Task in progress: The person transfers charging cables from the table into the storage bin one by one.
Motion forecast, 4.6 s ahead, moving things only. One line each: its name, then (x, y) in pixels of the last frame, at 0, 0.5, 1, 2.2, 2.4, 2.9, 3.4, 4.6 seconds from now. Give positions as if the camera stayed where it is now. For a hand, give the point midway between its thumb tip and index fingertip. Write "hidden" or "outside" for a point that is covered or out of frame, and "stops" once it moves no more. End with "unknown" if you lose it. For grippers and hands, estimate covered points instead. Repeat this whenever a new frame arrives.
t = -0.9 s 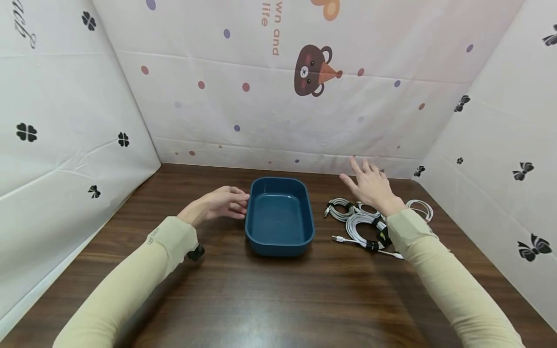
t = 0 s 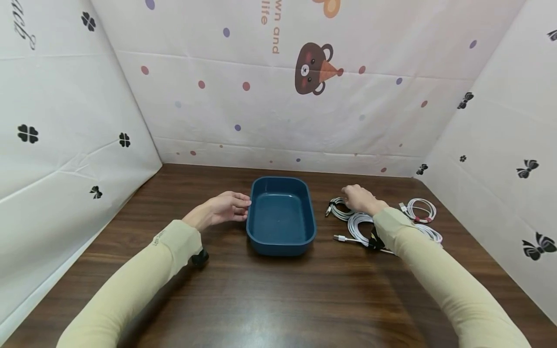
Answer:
gray coiled cable with black tie: (341, 209) (341, 209) (341, 209) (343, 197) (341, 195) (337, 190) (331, 187) (310, 182)
right hand: (346, 197) (348, 202) (350, 198) (350, 189) (347, 188) (344, 184) (339, 180) (320, 177)

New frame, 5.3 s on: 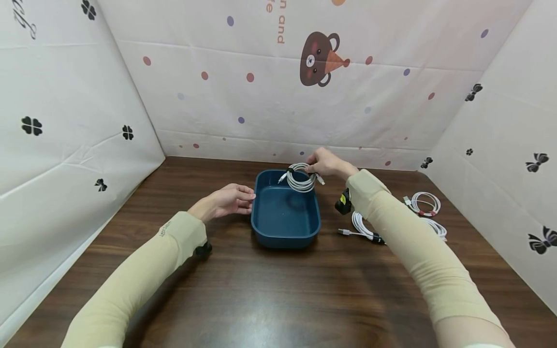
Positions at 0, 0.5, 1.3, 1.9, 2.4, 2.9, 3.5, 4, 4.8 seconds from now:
gray coiled cable with black tie: (300, 178) (293, 178) (286, 182) (281, 185) (276, 195) stops
right hand: (308, 170) (301, 172) (291, 173) (286, 175) (281, 169) (292, 165) (320, 164) (339, 167) (364, 178)

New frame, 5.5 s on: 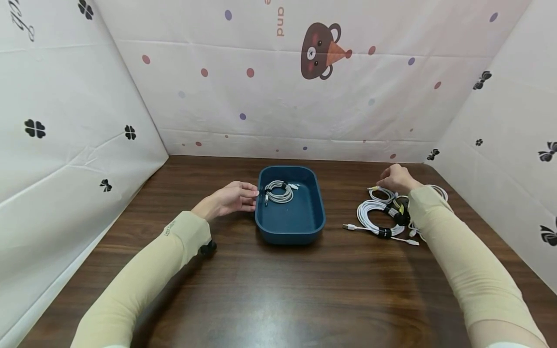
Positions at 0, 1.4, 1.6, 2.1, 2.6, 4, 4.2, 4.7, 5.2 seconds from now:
small white cable with yellow tie: (381, 194) (378, 193) (377, 190) (373, 186) (368, 184) (348, 176) (346, 175) (338, 173) (329, 173)
right hand: (383, 181) (387, 190) (387, 188) (382, 184) (376, 180) (356, 171) (354, 170) (346, 168) (336, 167)

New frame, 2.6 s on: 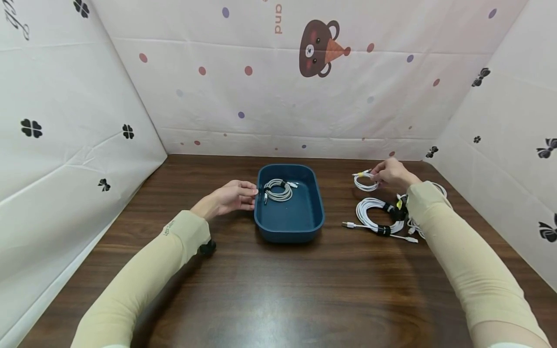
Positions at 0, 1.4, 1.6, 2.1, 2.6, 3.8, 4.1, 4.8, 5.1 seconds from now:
small white cable with yellow tie: (366, 182) (347, 174) (344, 173) (337, 171) (328, 171) (309, 171) (306, 172) (297, 191) (297, 191)
right hand: (375, 178) (355, 169) (352, 168) (345, 166) (335, 165) (315, 165) (312, 165) (311, 160) (325, 160)

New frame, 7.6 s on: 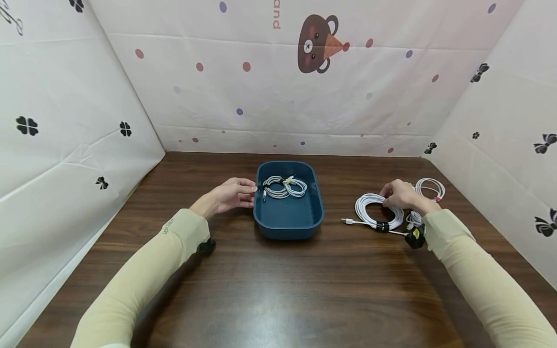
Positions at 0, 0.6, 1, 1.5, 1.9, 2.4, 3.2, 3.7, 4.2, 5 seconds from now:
large white cable coil with black straps: (379, 212) (381, 212) (379, 210) (376, 205) (375, 207) (375, 208) (379, 208) (376, 204) (371, 196) (365, 187)
right hand: (387, 203) (390, 204) (390, 202) (389, 199) (387, 201) (381, 199) (389, 202) (387, 198) (383, 190) (378, 182)

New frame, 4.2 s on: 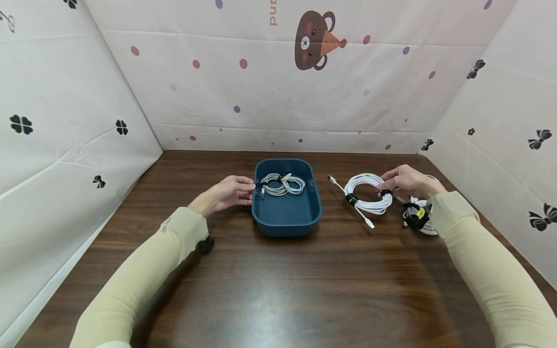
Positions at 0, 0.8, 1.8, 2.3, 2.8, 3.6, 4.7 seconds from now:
large white cable coil with black straps: (368, 193) (362, 185) (349, 178) (343, 175) (334, 174) (319, 174) (304, 177)
right hand: (380, 187) (375, 179) (363, 169) (356, 167) (346, 166) (331, 165) (315, 168)

